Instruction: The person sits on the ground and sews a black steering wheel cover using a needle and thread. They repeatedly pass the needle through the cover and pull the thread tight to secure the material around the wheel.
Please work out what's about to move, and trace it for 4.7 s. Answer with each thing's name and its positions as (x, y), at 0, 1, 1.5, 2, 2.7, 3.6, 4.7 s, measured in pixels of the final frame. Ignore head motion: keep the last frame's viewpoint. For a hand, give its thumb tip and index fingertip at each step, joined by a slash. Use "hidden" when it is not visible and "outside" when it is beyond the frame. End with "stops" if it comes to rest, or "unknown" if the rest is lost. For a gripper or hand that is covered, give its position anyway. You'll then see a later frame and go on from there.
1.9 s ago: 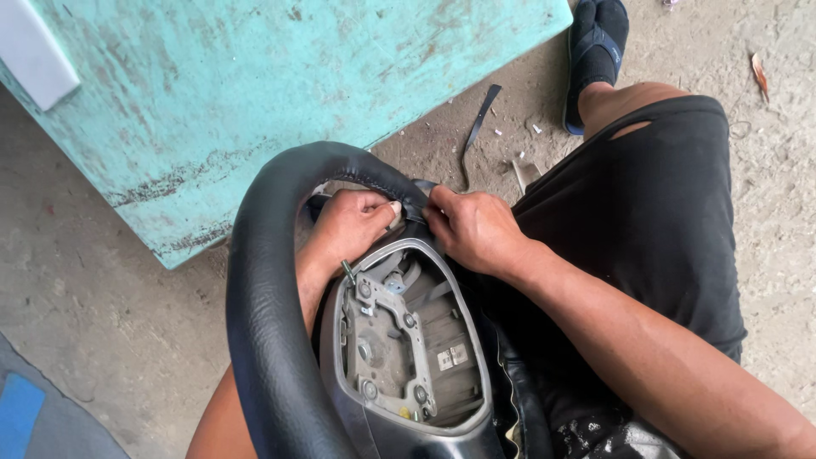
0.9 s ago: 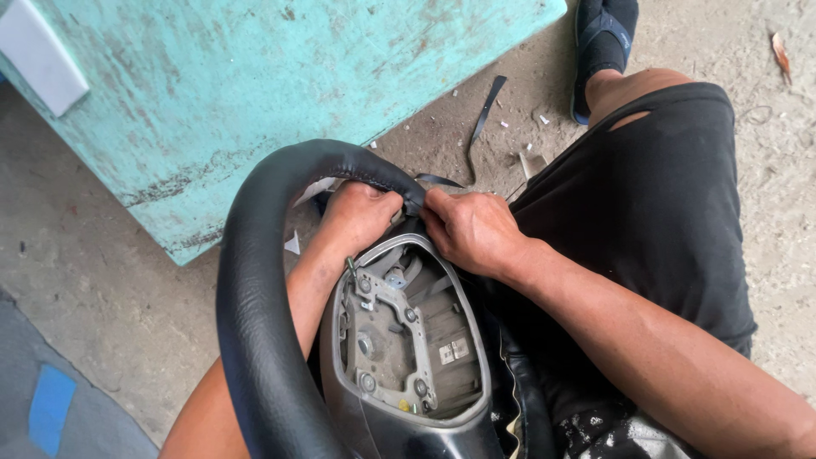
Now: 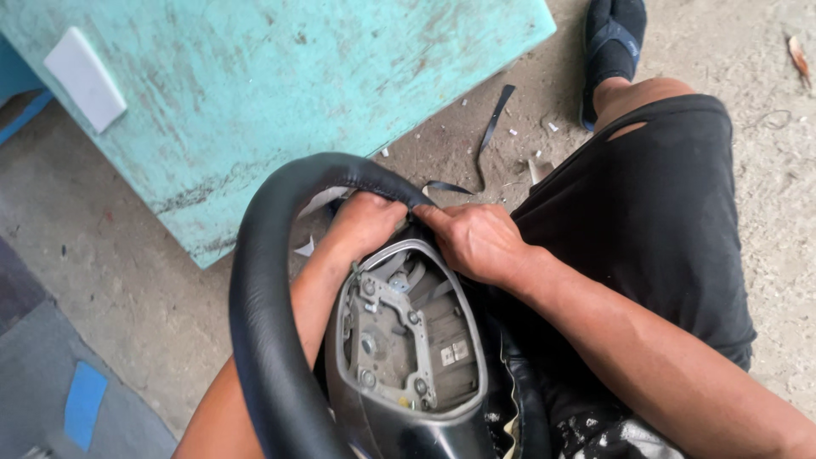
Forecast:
steering wheel with black cover: (372, 319) (404, 306) (403, 306) (403, 300) (389, 306) (405, 306) (403, 308)
left hand: (405, 207)/(404, 204) (367, 202)/(377, 210) (388, 191)/(397, 182) (351, 182)/(362, 179) (332, 179)/(348, 189) (344, 195)/(359, 182) (326, 399)/(331, 398)
right hand: (438, 236)/(420, 206) (449, 225)/(432, 211) (436, 211)/(428, 203) (396, 186)/(385, 174) (397, 183)/(393, 171) (413, 201)/(420, 200) (697, 265)/(689, 252)

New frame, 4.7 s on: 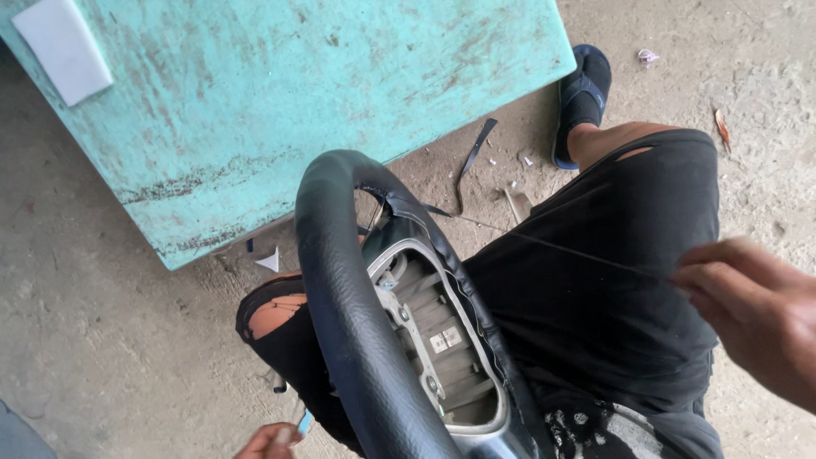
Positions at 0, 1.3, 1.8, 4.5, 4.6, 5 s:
steering wheel with black cover: (402, 319) (391, 316) (395, 318) hidden hidden (369, 302)
sewing needle with thread: (672, 282) (416, 201) (410, 202) hidden hidden hidden
left hand: (287, 424)/(291, 423) (373, 216)/(372, 212) (370, 214)/(373, 211) unknown
right hand: (679, 284)/(673, 273) (424, 201)/(430, 197) (418, 210)/(427, 205) unknown

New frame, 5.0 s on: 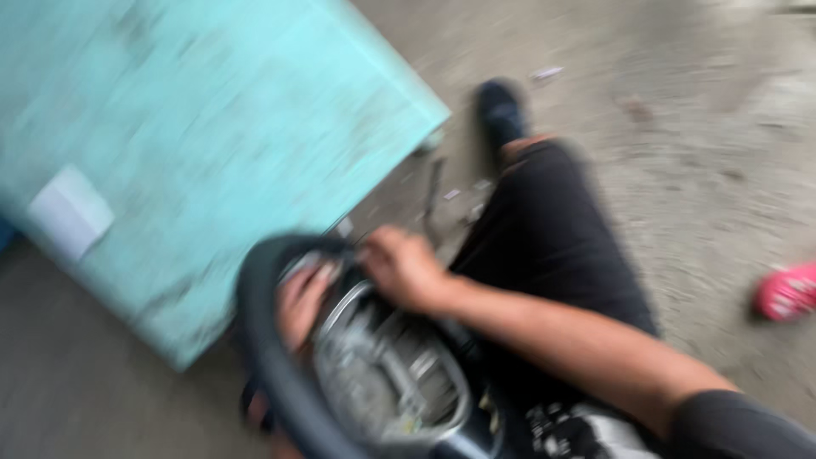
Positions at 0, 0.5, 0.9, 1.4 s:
steering wheel with black cover: (363, 357) (381, 355) stops
sewing needle with thread: hidden (363, 251) (345, 255) hidden
right hand: (362, 260)/(367, 253) (367, 248)/(377, 245) (349, 258)/(362, 253) (342, 254)/(357, 253)

